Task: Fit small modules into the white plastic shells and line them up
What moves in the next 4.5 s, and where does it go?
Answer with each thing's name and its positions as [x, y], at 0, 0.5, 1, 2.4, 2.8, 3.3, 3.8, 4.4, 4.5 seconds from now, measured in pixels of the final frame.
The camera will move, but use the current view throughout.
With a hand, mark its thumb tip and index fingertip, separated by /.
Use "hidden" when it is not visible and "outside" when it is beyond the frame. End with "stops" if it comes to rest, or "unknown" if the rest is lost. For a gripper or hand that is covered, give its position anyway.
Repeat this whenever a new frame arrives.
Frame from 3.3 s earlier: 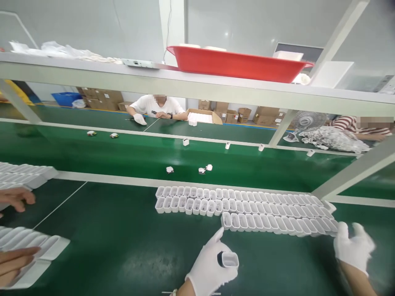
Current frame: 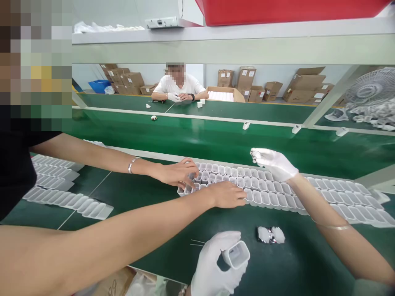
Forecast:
white plastic shell: [237, 255] [251, 248] [259, 250] [255, 242] [253, 236] [240, 238] [259, 187] [271, 155] [271, 155]
small white and black module: [254, 155] [279, 244] [275, 251] [258, 243] hidden hidden hidden hidden hidden
left hand: [236, 200]/[237, 207] [244, 228]/[247, 214] [251, 232]/[249, 215] [245, 229]/[240, 209] [253, 247]/[245, 213] [245, 252]/[237, 218] [186, 204]/[181, 192] [198, 209]/[200, 207] [227, 227]/[233, 212]
right hand: [253, 156]/[251, 149] [272, 261]/[269, 226] [278, 261]/[270, 244] [254, 268]/[253, 231] [252, 222]/[247, 231] [240, 256]/[234, 235] unknown

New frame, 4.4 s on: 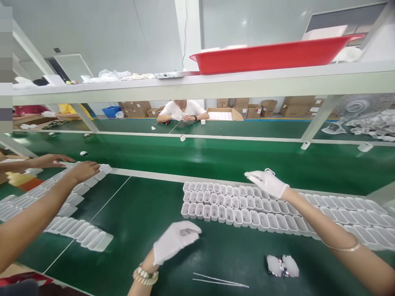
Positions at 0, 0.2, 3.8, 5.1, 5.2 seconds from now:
white plastic shell: hidden hidden [185, 186] [225, 248] [223, 246]
small white and black module: [274, 266] [274, 266] hidden [257, 258] [256, 253]
left hand: [200, 234]/[202, 232] [231, 256]/[237, 238] [188, 191]/[189, 180] [224, 261]/[230, 235] [223, 258]/[229, 233]
right hand: [249, 176]/[245, 174] [238, 183]/[235, 184] [252, 271]/[236, 257] [260, 272]/[256, 254] [259, 262]/[252, 245]

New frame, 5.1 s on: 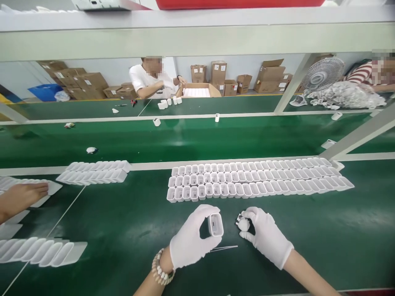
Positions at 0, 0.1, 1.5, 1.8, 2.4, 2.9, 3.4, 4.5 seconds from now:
white plastic shell: [215, 224] [212, 222] [200, 210] [201, 211] [211, 215] [209, 224] [211, 222] [212, 226]
small white and black module: [243, 223] [243, 220] [220, 216] [217, 217] [216, 221] [212, 230] [215, 227] hidden
left hand: [216, 235]/[219, 212] [214, 233]/[218, 210] [210, 223]/[210, 201] [212, 226]/[210, 203] [216, 226]/[212, 206] [217, 232]/[210, 207] [217, 231]/[209, 208] [228, 241]/[213, 203]
right hand: [246, 232]/[242, 219] [245, 226]/[238, 213] [225, 222]/[221, 207] [219, 224]/[212, 208] [221, 223]/[211, 212] [220, 231]/[206, 222] [215, 232]/[209, 219] unknown

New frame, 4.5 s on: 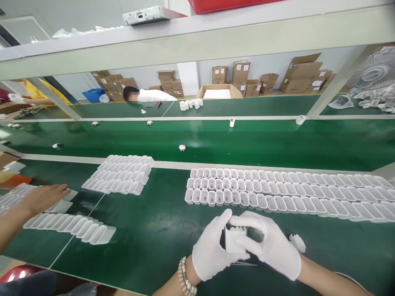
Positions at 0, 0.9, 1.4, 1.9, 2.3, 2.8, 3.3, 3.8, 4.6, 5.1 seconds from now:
white plastic shell: [236, 241] [195, 253] hidden [237, 195] [273, 168] stops
white plastic shell: [189, 196] [189, 196] [189, 196] [189, 196] [186, 200] [188, 198] [179, 223] [220, 231] [217, 227] [219, 229]
small white and black module: [182, 148] [182, 148] [182, 148] [182, 148] [182, 148] [198, 163] hidden [227, 243] [224, 227] [221, 229]
left hand: [248, 257]/[232, 213] [233, 236]/[231, 219] [186, 209]/[184, 197] [187, 207]/[191, 203] [187, 205]/[188, 208] [188, 206]/[187, 205] [192, 222]/[184, 217] [226, 233]/[223, 216] [226, 233]/[221, 213] [229, 236]/[224, 214]

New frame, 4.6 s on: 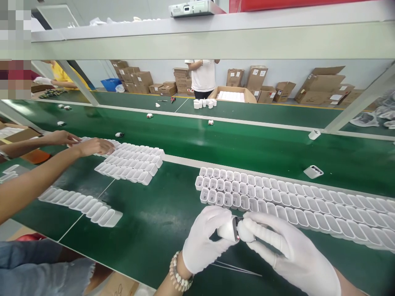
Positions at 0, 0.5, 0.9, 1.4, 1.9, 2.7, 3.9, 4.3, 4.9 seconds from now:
white plastic shell: [228, 229] [231, 231] [232, 231] [231, 241] [238, 236] [245, 202] [299, 163] stops
white plastic shell: [199, 183] [199, 183] [199, 183] [199, 183] [199, 183] [198, 183] [230, 229] [239, 231] [232, 225]
small white and black module: [309, 263] [309, 263] [309, 263] [309, 263] [309, 263] [309, 263] [306, 261] [267, 238] [248, 228]
left hand: [235, 237]/[234, 215] [238, 240]/[236, 217] [235, 238]/[230, 214] [247, 268]/[235, 229] [237, 248]/[231, 210] [198, 190]/[199, 188] [230, 238]/[227, 219] [238, 238]/[242, 217] [239, 235]/[242, 213]
right hand: [248, 238]/[240, 228] [244, 249]/[234, 216] [233, 238]/[228, 216] [230, 249]/[227, 243] [236, 238]/[229, 223] [238, 179]/[238, 186] [314, 277]/[302, 245] [264, 247]/[256, 219] [249, 238]/[244, 227]

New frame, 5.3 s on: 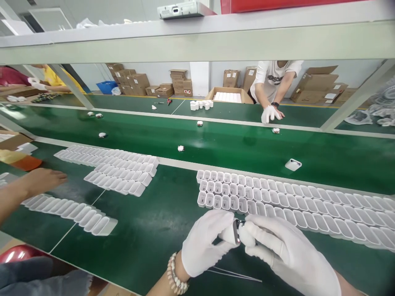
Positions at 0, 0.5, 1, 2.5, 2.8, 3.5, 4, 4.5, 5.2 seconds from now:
white plastic shell: [231, 232] [232, 236] [235, 237] [249, 159] [255, 161] [279, 173] stops
white plastic shell: [200, 175] [200, 175] [200, 175] [200, 175] [200, 175] [196, 183] [215, 211] stops
small white and black module: [246, 234] [243, 235] [238, 238] hidden hidden hidden hidden hidden hidden
small white and black module: [181, 148] [181, 148] [181, 148] [181, 148] [181, 148] [223, 169] [220, 232] [216, 223] [211, 226]
left hand: [238, 241]/[238, 217] [241, 246]/[240, 219] [235, 240]/[232, 220] [197, 189]/[198, 169] [201, 184]/[198, 169] [199, 188]/[197, 175] [217, 218]/[218, 196] stops
right hand: [250, 240]/[246, 238] [247, 244]/[241, 232] [232, 256]/[231, 219] [243, 159]/[243, 156] [245, 156]/[247, 150] [227, 170]/[226, 159] [235, 222]/[229, 204] [233, 220]/[226, 211] [219, 226]/[216, 200]

